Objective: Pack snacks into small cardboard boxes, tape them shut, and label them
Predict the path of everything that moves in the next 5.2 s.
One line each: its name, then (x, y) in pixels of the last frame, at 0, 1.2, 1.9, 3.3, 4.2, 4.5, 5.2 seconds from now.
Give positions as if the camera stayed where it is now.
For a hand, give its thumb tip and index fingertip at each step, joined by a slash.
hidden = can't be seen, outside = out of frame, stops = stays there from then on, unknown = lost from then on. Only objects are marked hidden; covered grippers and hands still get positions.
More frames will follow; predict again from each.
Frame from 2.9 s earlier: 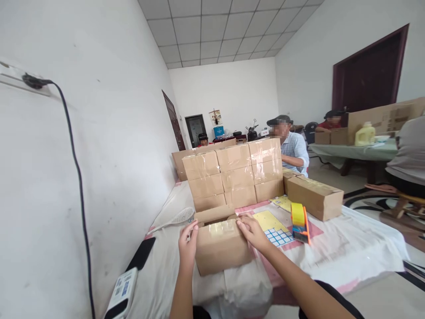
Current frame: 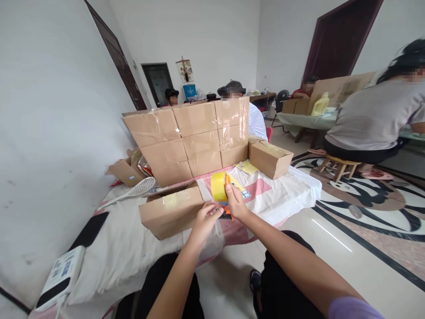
orange tape dispenser with yellow roll: (222, 193) (235, 188) (235, 190) (252, 185) (244, 185) stops
strip of clear tape: hidden hidden (236, 222) (210, 209) (171, 195) (161, 195) (162, 197)
left hand: (224, 208)/(224, 208) (234, 212)/(237, 222) (238, 216)/(240, 220) (210, 202)/(211, 197) (154, 200)/(154, 203) (141, 195)/(141, 197) (139, 196)/(139, 197)
right hand: (227, 185)/(227, 197) (244, 171)/(240, 181) (242, 171)/(241, 183) (254, 168)/(256, 174) (184, 202)/(184, 186) (183, 202)/(186, 193) (182, 203)/(184, 192)

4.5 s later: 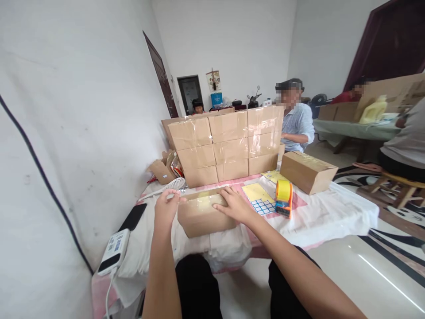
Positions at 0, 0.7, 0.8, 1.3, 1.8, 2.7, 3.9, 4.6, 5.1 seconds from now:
small taped cardboard box: (206, 214) (204, 211) (205, 213) (207, 213) (204, 212) (207, 211) (202, 202) (202, 204) (204, 205)
orange tape dispenser with yellow roll: (284, 198) (284, 198) (284, 198) (284, 198) (284, 198) (284, 198) (284, 198) (261, 188) (290, 187)
left hand: (180, 194)/(179, 195) (179, 194)/(178, 195) (182, 196)/(180, 196) (186, 199)/(186, 200) (186, 200)/(183, 199) (181, 206)/(181, 195) (190, 199)/(183, 202) stops
right hand: (215, 206)/(216, 197) (214, 207)/(215, 196) (214, 207)/(215, 196) (214, 208)/(215, 198) (214, 207)/(215, 199) (227, 226)/(231, 188) (222, 214)/(226, 183) (254, 197)/(253, 192) (296, 193)/(296, 192)

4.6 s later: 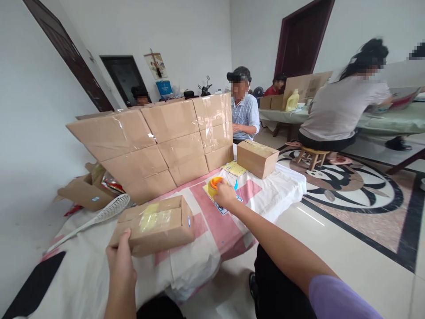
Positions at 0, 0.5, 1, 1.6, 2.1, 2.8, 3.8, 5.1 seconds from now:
small taped cardboard box: (154, 226) (157, 227) (158, 227) (158, 227) (155, 226) (144, 234) stops
orange tape dispenser with yellow roll: (220, 188) (247, 181) (252, 180) (244, 189) stops
yellow sheet of blue-edged labels: (216, 204) (216, 204) (216, 204) (217, 195) (210, 191) (192, 203) (191, 205) (220, 211)
left hand: (131, 228)/(122, 234) (129, 228)/(124, 234) (129, 229)/(125, 235) (128, 229)/(124, 235) (127, 231)/(121, 236) (205, 227)/(196, 219) (205, 229)/(202, 223) (204, 231)/(204, 220)
right hand: (216, 197)/(215, 191) (252, 183)/(252, 181) (259, 180)/(257, 177) (218, 204)/(227, 184) (215, 198)/(217, 193) (204, 214)/(209, 212) (206, 222)/(209, 218) (204, 234)/(203, 225)

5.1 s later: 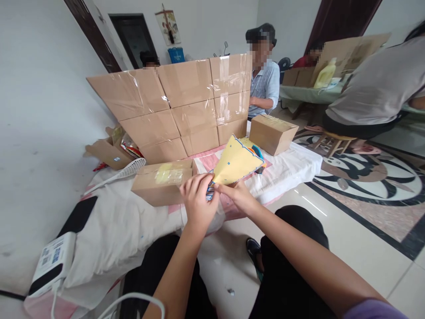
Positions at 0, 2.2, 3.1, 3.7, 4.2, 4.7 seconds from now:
yellow sheet of blue-edged labels: (231, 166) (232, 166) (229, 174) stops
small white label sticker: hidden (198, 180) (195, 178) (210, 179) (211, 183) (199, 177)
left hand: (214, 185)/(215, 176) (196, 179)/(199, 179) (193, 179)/(192, 176) (210, 183)/(207, 179) (211, 184)/(210, 183) (166, 180)/(137, 177)
right hand: (214, 185)/(213, 179) (227, 170)/(226, 164) (211, 178)/(209, 181) (209, 182)/(207, 184) (210, 185)/(212, 186) (203, 184)/(201, 185)

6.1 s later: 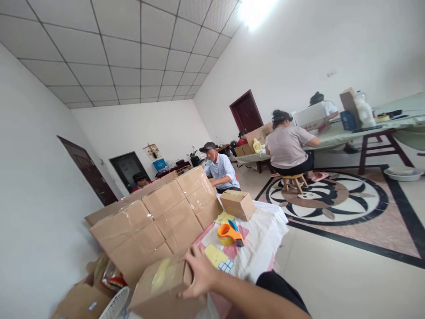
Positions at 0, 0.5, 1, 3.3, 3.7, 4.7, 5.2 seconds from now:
small taped cardboard box: (165, 289) (249, 207) (250, 211) (234, 200) stops
small cardboard box with notched flaps: (81, 301) (81, 301) (81, 301) (71, 297) (32, 315) hidden hidden
right hand: (182, 305)/(179, 260) (264, 219)/(267, 202) (258, 221)/(263, 208) (80, 301)/(81, 295) (86, 279)/(86, 281) unknown

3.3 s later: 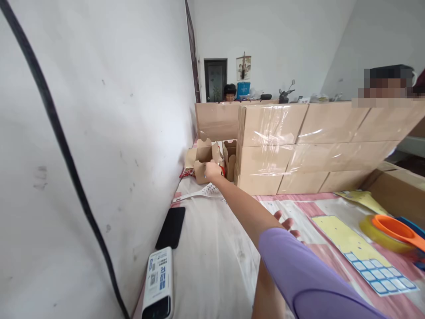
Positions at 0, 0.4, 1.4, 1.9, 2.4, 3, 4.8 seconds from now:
small cardboard box with notched flaps: (203, 162) (210, 163) hidden hidden (283, 229) (336, 253) (360, 268)
red snack packet: hidden hidden (200, 169) (192, 168) (228, 156) (315, 208) (347, 260)
left hand: (299, 237)/(301, 232) (384, 267)/(398, 292) (199, 185)/(198, 183) (193, 164)/(193, 166) (201, 160)/(195, 159) (271, 199)/(264, 200) unknown
right hand: (206, 169)/(205, 165) (242, 163)/(236, 164) unknown

